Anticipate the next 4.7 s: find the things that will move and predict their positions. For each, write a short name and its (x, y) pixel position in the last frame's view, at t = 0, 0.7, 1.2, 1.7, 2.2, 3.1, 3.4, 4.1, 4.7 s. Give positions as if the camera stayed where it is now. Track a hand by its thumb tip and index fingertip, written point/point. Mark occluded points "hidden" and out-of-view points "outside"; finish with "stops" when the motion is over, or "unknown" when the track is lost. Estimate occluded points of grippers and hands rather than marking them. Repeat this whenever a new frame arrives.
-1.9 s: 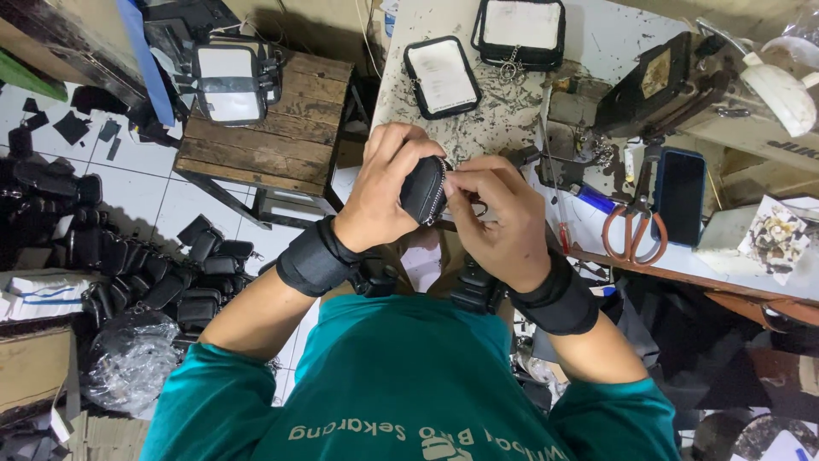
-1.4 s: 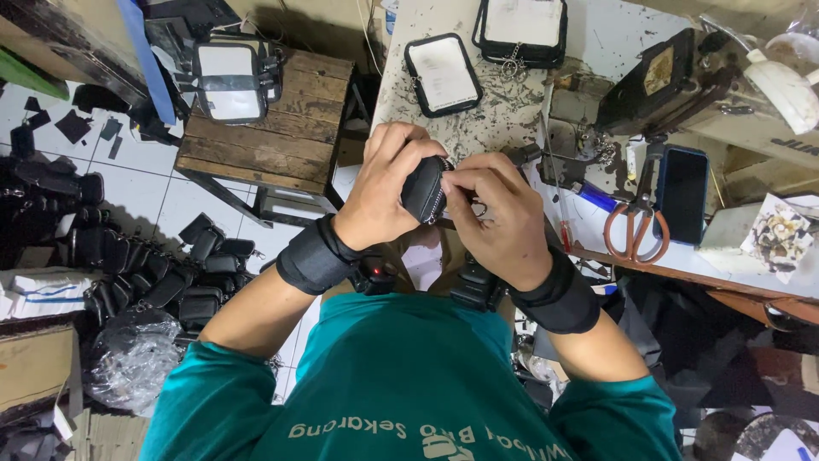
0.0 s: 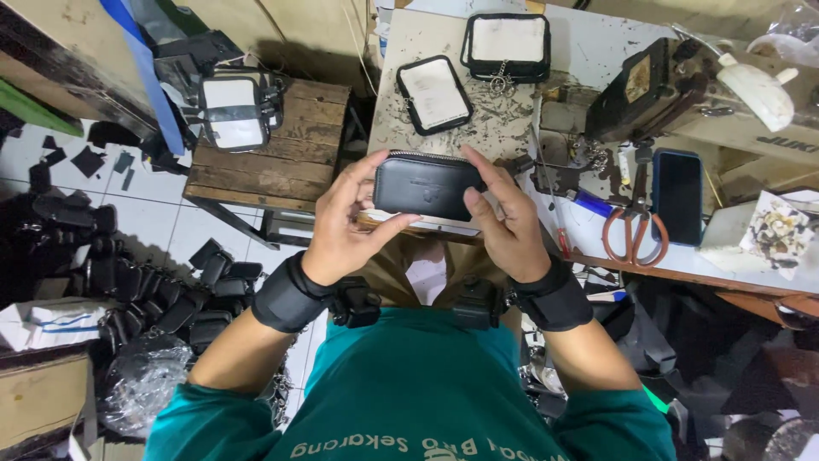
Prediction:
closed black zipper pouch: (427, 186) (442, 225) (470, 256) (507, 256) (615, 376) outside outside hidden hidden
left hand: (412, 218)/(382, 152) (419, 226)/(419, 187) (425, 231)/(429, 200) (458, 236)/(475, 216) (474, 213)/(480, 205) (459, 202)/(466, 192) (459, 208)/(468, 193) (413, 207)/(420, 206) (372, 148)/(366, 137)
right hand: (471, 192)/(467, 150) (471, 225)/(491, 175) (472, 230)/(472, 196) (487, 253)/(493, 220) (611, 396)/(614, 395) (507, 396)/(502, 399) (500, 169)/(496, 167) (552, 431)/(551, 433) (523, 299)/(517, 287)

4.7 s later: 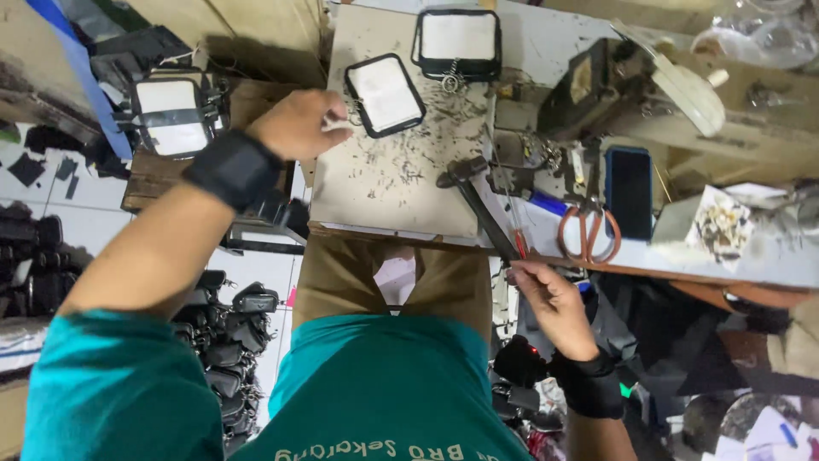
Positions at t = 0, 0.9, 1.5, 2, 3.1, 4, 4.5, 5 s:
open black pouch with white lining: (171, 117) (232, 105) (221, 93) (379, 150) (440, 179) (442, 169) stops
hammer with dark handle: (479, 207) (518, 190) (526, 182) (524, 166) (538, 168) stops
left hand: (348, 136)/(341, 124) (242, 133)/(216, 124) (225, 111)/(197, 105) (359, 152)/(368, 112) (443, 209)/(440, 206) (439, 193)/(437, 190) (436, 191)/(428, 191) (435, 190)/(426, 190)
right hand: (517, 277)/(511, 266) (524, 230)/(525, 215) (529, 208)/(538, 187) (525, 197)/(532, 172) (454, 205)/(455, 207) (458, 197)/(462, 199) stops

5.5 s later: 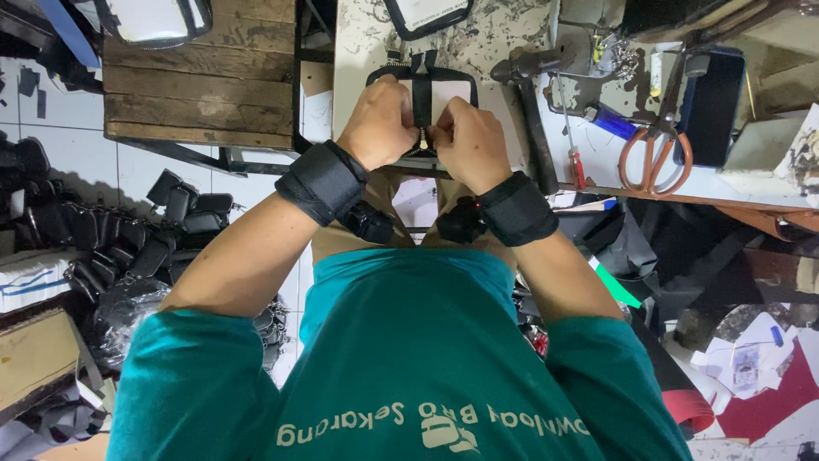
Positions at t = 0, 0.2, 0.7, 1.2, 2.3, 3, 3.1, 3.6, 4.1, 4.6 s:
hammer with dark handle: (531, 113) (531, 113) (531, 113) (527, 104) (446, 138) (439, 131) (428, 134) (435, 129) (497, 91) (508, 83)
left hand: (405, 129)/(402, 130) (399, 122)/(413, 129) (406, 167)/(411, 148) (388, 119)/(346, 72) (379, 102)/(352, 78) (376, 100)/(350, 77) (378, 101)/(353, 79) (380, 117)/(356, 78) (418, 74)/(411, 47) (403, 68)/(428, 57)
right hand: (435, 129)/(447, 128) (442, 130)/(445, 134) (437, 145)/(440, 146) (534, 134)/(539, 101) (469, 165)/(470, 121) (469, 159)/(462, 130) (464, 160)/(460, 114) (462, 153)/(457, 117) (507, 112)/(509, 71) (462, 106)/(460, 67)

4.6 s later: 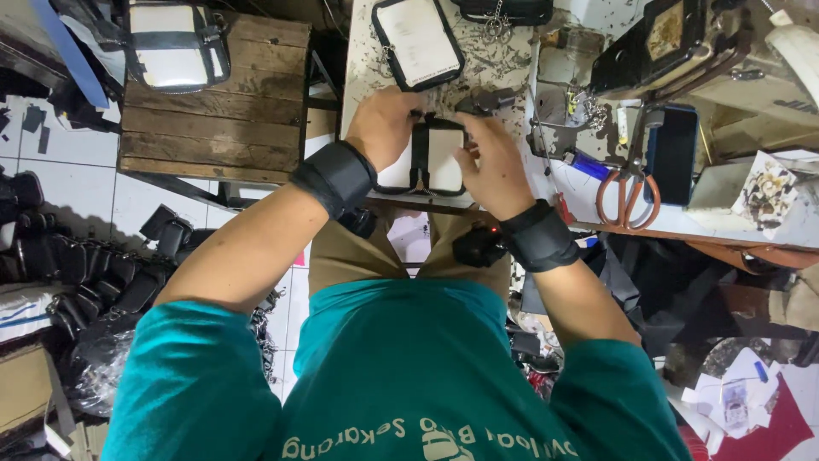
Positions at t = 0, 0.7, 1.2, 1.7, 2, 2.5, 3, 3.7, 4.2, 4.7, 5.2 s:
open black pouch with white lining: (420, 158) (419, 183) (417, 186) (423, 178) (420, 187) (417, 184) (417, 186) (416, 181) stops
hammer with dark handle: (493, 113) (493, 113) (493, 113) (493, 113) (493, 113) (484, 145) (413, 186) (441, 185) (437, 190) (428, 187) (445, 184)
left hand: (404, 115)/(426, 106) (413, 159)/(413, 166) (407, 161)/(413, 171) (413, 175)/(412, 178) (393, 189)/(392, 182) (381, 185)/(361, 136) (383, 185)/(365, 135) (383, 181)/(365, 135) stops
right hand: (458, 150)/(457, 117) (437, 169)/(432, 169) (431, 171)/(429, 175) (435, 187)/(435, 183) (458, 184)/(453, 179) (505, 157)/(507, 139) (446, 204)/(443, 175) (472, 206)/(468, 173) (463, 210)/(458, 182) (450, 202)/(445, 174) (457, 196)/(453, 165)

